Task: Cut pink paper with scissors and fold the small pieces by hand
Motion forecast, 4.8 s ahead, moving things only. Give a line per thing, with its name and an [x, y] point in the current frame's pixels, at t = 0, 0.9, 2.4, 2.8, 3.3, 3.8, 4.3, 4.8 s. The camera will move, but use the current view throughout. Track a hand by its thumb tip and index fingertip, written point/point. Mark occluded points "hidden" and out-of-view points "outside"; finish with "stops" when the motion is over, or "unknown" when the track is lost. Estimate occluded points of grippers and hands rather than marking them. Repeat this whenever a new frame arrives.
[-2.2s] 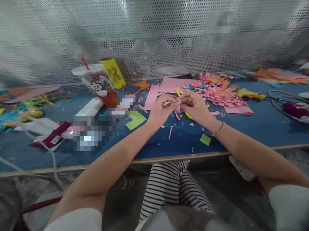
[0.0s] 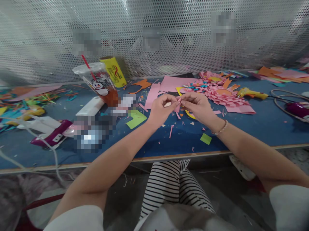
small pink paper piece: [178, 105] [178, 102] [179, 105] [179, 105] [176, 103] [175, 103] [175, 97] [181, 100]
left hand: [181, 103]/[176, 103] [182, 104]/[179, 99] [181, 103]/[182, 104] [182, 104]/[181, 104] [176, 99]/[175, 99] [174, 99]/[175, 97] [176, 99]/[174, 93] [181, 104]/[179, 96]

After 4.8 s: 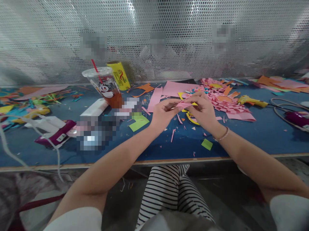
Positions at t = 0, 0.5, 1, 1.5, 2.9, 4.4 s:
right hand: [187, 106]/[184, 102] [189, 106]/[188, 107] [189, 107]/[188, 108] [187, 108]/[185, 108] [183, 111]/[186, 107] [184, 109]/[187, 109]

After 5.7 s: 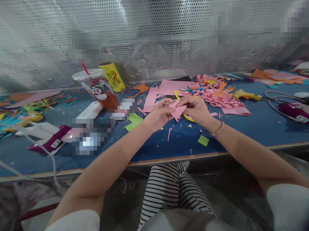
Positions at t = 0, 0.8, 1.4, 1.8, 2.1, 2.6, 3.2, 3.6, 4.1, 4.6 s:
small pink paper piece: [178, 110] [179, 108] [177, 109] [177, 109] [176, 108] [177, 110] [177, 110] [179, 111] [173, 102] [176, 103]
left hand: [176, 111]/[173, 103] [179, 110]/[177, 108] [176, 108]/[176, 110] [176, 107]/[176, 106] [176, 106]/[175, 106] [177, 107]/[177, 106] [176, 108]/[177, 106] [178, 111]/[178, 108] [171, 103]/[168, 103] [176, 106]/[172, 106]
right hand: [177, 110]/[179, 108] [177, 111]/[178, 104] [177, 109]/[175, 104] [177, 107]/[177, 104] [180, 104]/[176, 103] [177, 106]/[177, 103] [177, 105]/[175, 99] [178, 104]/[178, 107] [177, 105]/[180, 98] [178, 105]/[178, 99]

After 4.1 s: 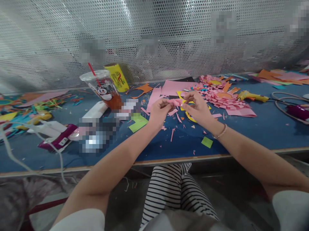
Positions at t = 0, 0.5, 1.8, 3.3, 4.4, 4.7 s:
small pink paper piece: [177, 103] [180, 104] [183, 106] [187, 111] stops
left hand: [175, 104]/[171, 104] [179, 107]/[176, 106] [180, 108]/[177, 106] [183, 110]/[181, 107] [186, 113]/[180, 110] [185, 110]/[182, 111]
right hand: [181, 106]/[184, 99] [182, 106]/[182, 100] [187, 104]/[183, 104] [189, 109]/[183, 107] [187, 109]/[185, 107] [184, 109]/[186, 108]

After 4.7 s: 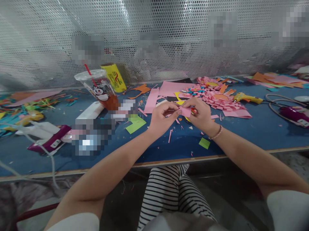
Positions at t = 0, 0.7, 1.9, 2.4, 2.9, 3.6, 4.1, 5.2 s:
small pink paper piece: [185, 112] [179, 106] [178, 104] [177, 105] stops
left hand: [183, 112]/[180, 112] [177, 107]/[174, 106] [178, 108]/[177, 106] [177, 108]/[177, 106] [177, 108]/[177, 107] [175, 106]/[174, 105] stops
right hand: [182, 111]/[183, 109] [183, 105]/[180, 103] [180, 108]/[179, 106] stops

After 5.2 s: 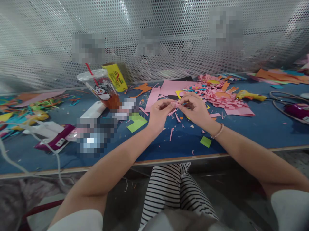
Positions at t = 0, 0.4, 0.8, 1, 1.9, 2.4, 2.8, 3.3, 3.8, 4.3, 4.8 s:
left hand: [176, 104]/[175, 102] [176, 104]/[175, 101] [176, 104]/[174, 102] [174, 103]/[172, 102] [174, 102]/[173, 104] [176, 107]/[175, 105] [179, 109]/[177, 105] [178, 106]/[177, 104] stops
right hand: [177, 107]/[180, 106] [178, 106]/[178, 106] [182, 103]/[179, 105] [185, 101]/[181, 100] [180, 108]/[178, 107] [182, 106]/[180, 106] [184, 106]/[178, 104] [183, 105]/[178, 106] [183, 106]/[176, 108] [182, 107]/[175, 107] [182, 104]/[177, 107]

